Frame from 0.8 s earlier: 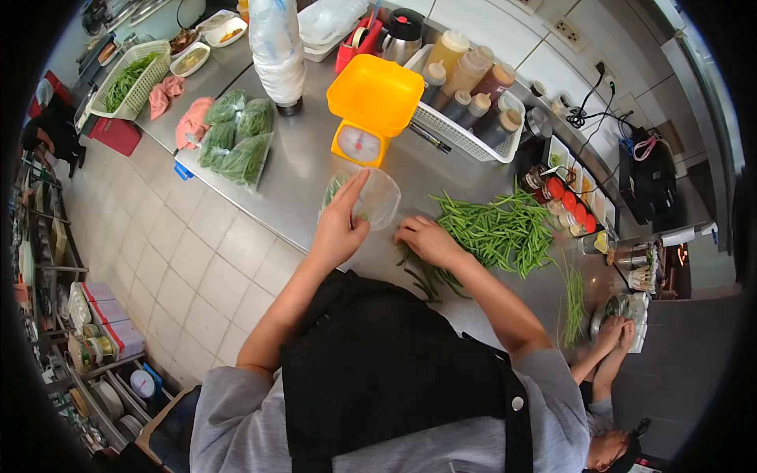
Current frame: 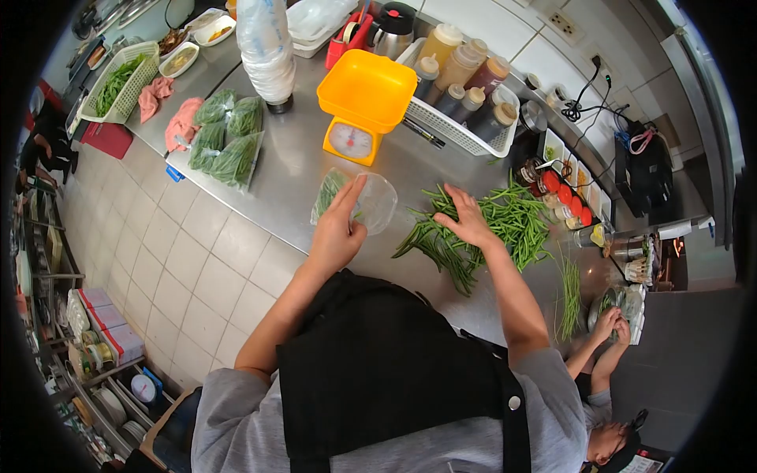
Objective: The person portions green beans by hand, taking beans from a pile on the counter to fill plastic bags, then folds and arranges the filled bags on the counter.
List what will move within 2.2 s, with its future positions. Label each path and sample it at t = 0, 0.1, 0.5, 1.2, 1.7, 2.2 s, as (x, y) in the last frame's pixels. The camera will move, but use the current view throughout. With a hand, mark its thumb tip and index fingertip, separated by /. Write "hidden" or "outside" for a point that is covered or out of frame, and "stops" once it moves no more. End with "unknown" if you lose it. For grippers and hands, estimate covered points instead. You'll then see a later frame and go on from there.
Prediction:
handful of green beans: (439, 244) (439, 244) (446, 235) (484, 221) (463, 231) (449, 234)
right hand: (434, 224)/(448, 184) (432, 231)/(446, 190) (438, 245)/(445, 211) (483, 207)/(484, 204) (466, 203)/(469, 199) (446, 218)/(456, 212)

